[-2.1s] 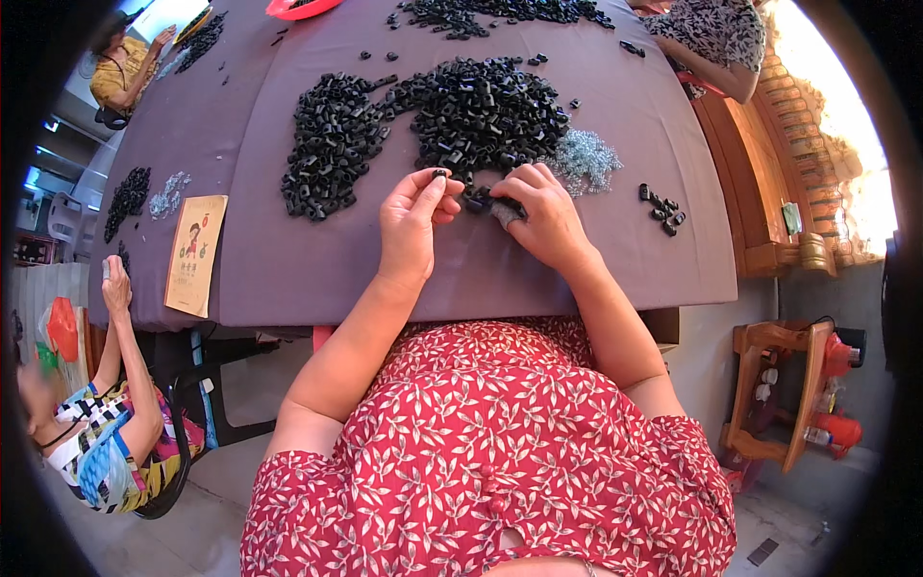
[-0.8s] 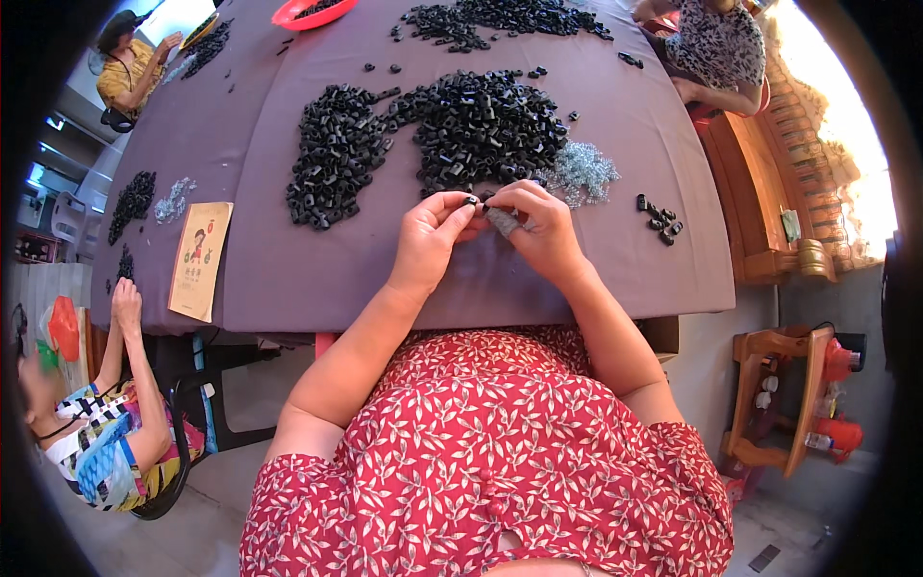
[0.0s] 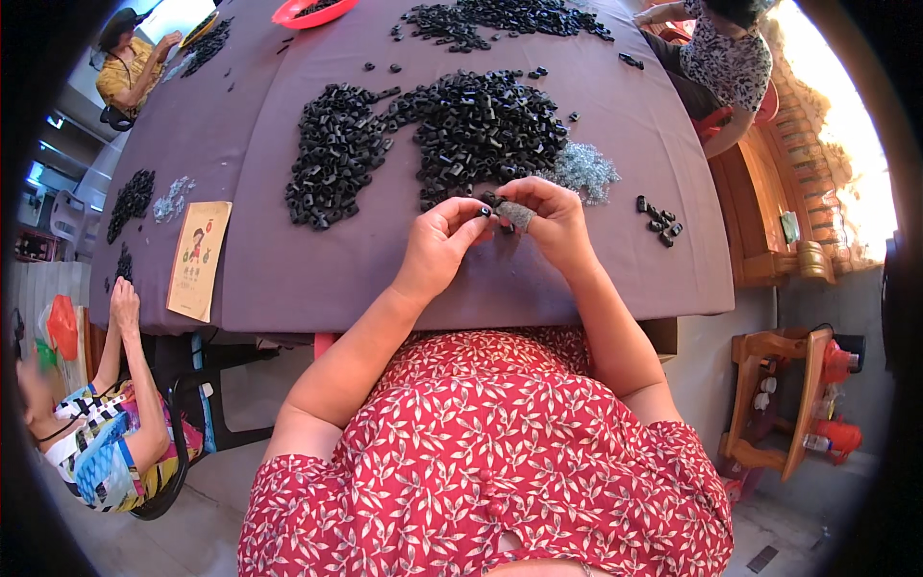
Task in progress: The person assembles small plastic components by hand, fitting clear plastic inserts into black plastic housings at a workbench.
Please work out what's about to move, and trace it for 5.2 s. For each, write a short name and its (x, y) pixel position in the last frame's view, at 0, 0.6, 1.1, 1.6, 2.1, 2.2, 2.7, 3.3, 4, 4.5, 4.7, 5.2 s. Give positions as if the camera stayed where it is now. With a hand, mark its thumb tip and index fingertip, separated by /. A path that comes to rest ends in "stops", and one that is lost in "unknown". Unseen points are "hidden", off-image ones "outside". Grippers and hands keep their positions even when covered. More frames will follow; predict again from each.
black plastic housing: (485, 212) (487, 213) (480, 211) (462, 210) (467, 210) (465, 211) hidden hidden hidden (602, 150) (638, 160) (633, 182)
left hand: (482, 219)/(488, 208) (483, 224)/(487, 214) (474, 218)/(480, 211) (447, 202)/(457, 197) (457, 202)/(476, 203) (454, 200)/(476, 203) (467, 200)/(482, 209) (465, 201)/(484, 211) (462, 200)/(482, 209) (462, 201)/(482, 220) (462, 203)/(482, 219) (485, 225)/(493, 204)
right hand: (505, 212)/(498, 196) (499, 218)/(493, 203) (489, 225)/(475, 201) (467, 225)/(449, 185) (471, 222)/(457, 190) (472, 225)/(459, 191) (472, 224)/(461, 193) (470, 223)/(460, 190) (471, 225)/(458, 192) (583, 154)/(599, 133) (627, 165)/(638, 151) (630, 187)/(631, 177)

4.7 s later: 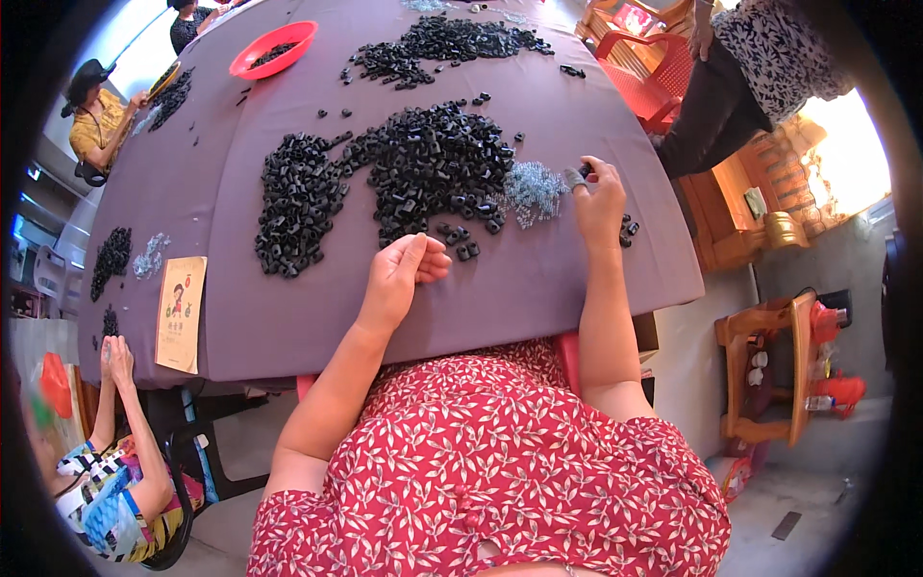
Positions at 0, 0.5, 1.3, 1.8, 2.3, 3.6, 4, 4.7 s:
black plastic housing: (586, 169) (584, 191) (585, 200) stops
left hand: (419, 236)/(440, 250) (443, 255)/(448, 234) (449, 264)/(454, 239) (448, 267)/(454, 253) (448, 267)/(451, 250) (450, 266)/(450, 251) (449, 263)/(448, 250) (448, 257)/(446, 248)
right hand: (576, 175)/(585, 160) (583, 196)/(583, 187) (518, 226)/(510, 217) (530, 226)/(515, 217) (536, 217)/(524, 207) (525, 234)/(521, 219) (528, 226)/(525, 209) (519, 232)/(517, 216)

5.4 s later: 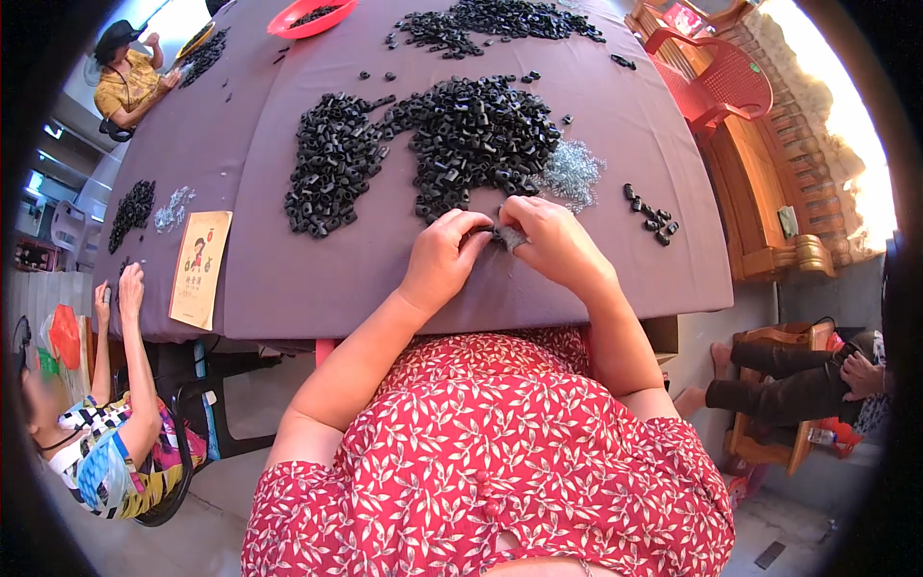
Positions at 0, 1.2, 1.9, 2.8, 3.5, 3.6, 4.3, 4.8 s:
black plastic housing: (487, 229) (432, 184) (445, 190) (446, 191) (444, 192) (444, 192) (443, 193) (436, 184)
small silvery insert: (496, 224) (432, 184) (445, 189) (446, 189) (444, 190) (444, 191) (443, 192) (436, 182)
left hand: (482, 236)/(485, 223) (429, 192)/(432, 184) (442, 196)/(447, 189) (442, 197)/(446, 191) unknown
right hand: (519, 242)/(512, 221) (478, 207)/(463, 196) (490, 206)/(478, 187) (500, 205)/(484, 187) (499, 211)/(490, 199) (497, 211)/(489, 199) (485, 224)/(476, 205) (477, 234)/(463, 219)

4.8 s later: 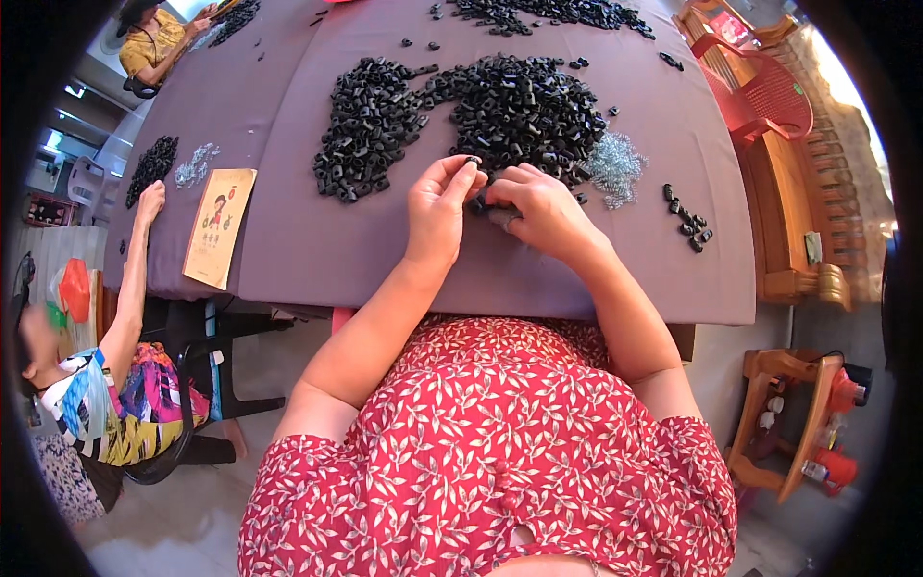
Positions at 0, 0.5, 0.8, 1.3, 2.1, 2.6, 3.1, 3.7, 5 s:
black plastic housing: (475, 160) (472, 162) (475, 164) (480, 166) (486, 169) (499, 179) (505, 183) stops
black plastic mating piece: hidden hidden hidden (494, 194) (495, 188) (508, 177) (511, 177) (512, 176) (508, 185)
small silvery insert: (475, 159) (472, 161) (475, 163) (480, 166) (486, 169) (500, 179) hidden hidden hidden
right hand: (512, 217)/(499, 199) (526, 206)/(514, 192) (505, 221)/(497, 205) (516, 219)/(503, 199) (518, 223)/(506, 203) (524, 188)/(511, 174) (529, 190)/(510, 169) (536, 190)/(514, 165) (532, 198)/(511, 178)

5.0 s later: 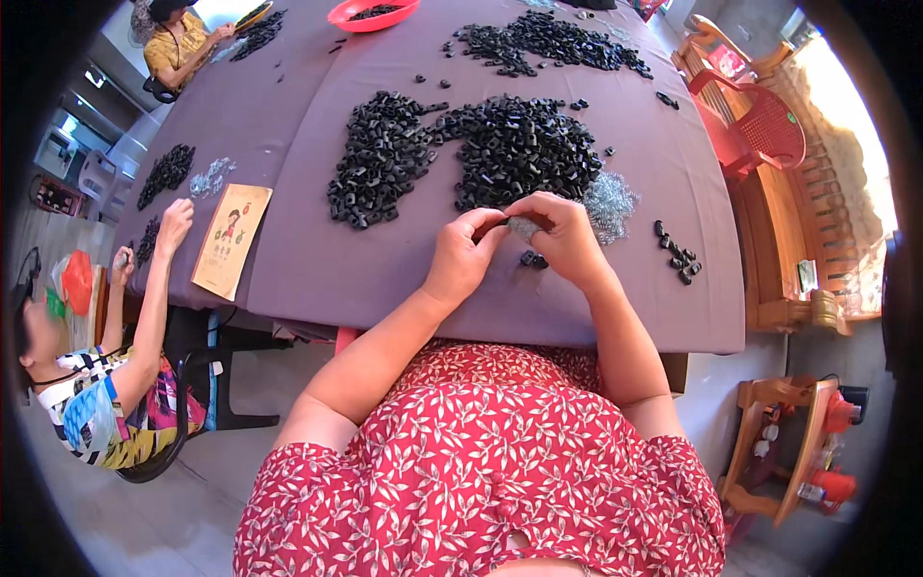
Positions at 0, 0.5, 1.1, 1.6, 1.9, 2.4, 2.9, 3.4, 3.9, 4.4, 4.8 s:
black plastic housing: (506, 221) (500, 212) (500, 207) (513, 208) (517, 215) (512, 213) (507, 211) hidden hidden hidden (581, 176)
left hand: (504, 229)/(505, 219) (498, 220)/(503, 214) (496, 216)/(503, 207) (501, 207)/(510, 199) (503, 207)/(517, 205) (510, 205)/(523, 214) (497, 202)/(516, 205) (506, 212)/(510, 213) (514, 221)/(519, 228) (510, 217)/(517, 223) (495, 204)/(511, 222)
right hand: (531, 232)/(513, 213) (510, 218)/(498, 203) (509, 214)/(497, 201) (510, 235)/(501, 195) (516, 235)/(506, 193) (518, 232)/(507, 194) (496, 229)/(498, 197) (508, 236)/(502, 200) (516, 233)/(508, 201) (510, 232)/(502, 200) (564, 189)/(579, 168)

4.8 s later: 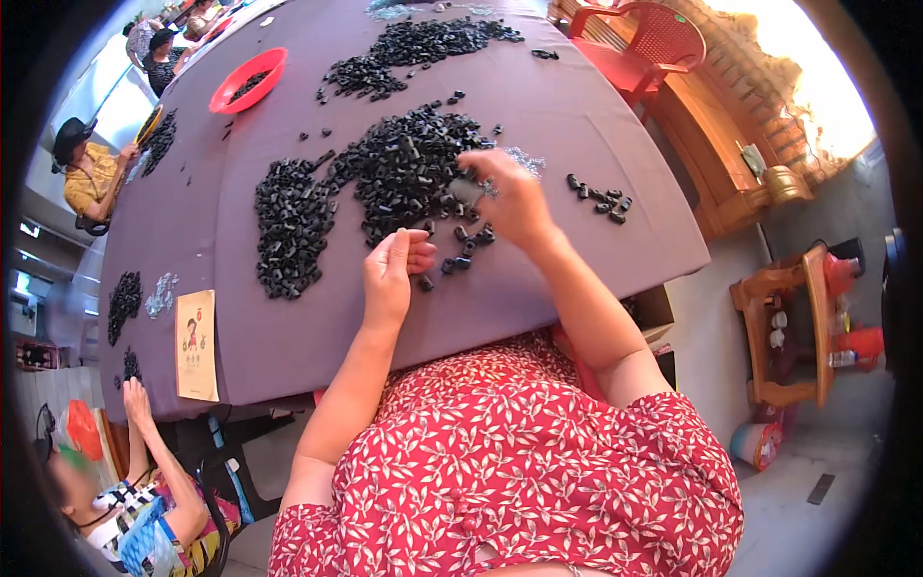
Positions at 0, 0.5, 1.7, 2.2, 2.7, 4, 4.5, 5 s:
black plastic housing: (469, 169) (571, 170) hidden hidden hidden hidden hidden hidden
black plastic housing: (425, 283) (425, 283) (418, 289) (447, 264) stops
left hand: (400, 229)/(424, 238) (391, 227)/(413, 227) (421, 302)/(420, 281) (447, 274)/(446, 258) (438, 269)/(442, 254) stops
right hand: (458, 187)/(464, 162) (575, 178)/(570, 166) (515, 203)/(503, 182) (539, 232)/(523, 211) (535, 239)/(520, 221) (531, 241)/(524, 226) (540, 225)/(534, 205) (535, 236)/(519, 212)

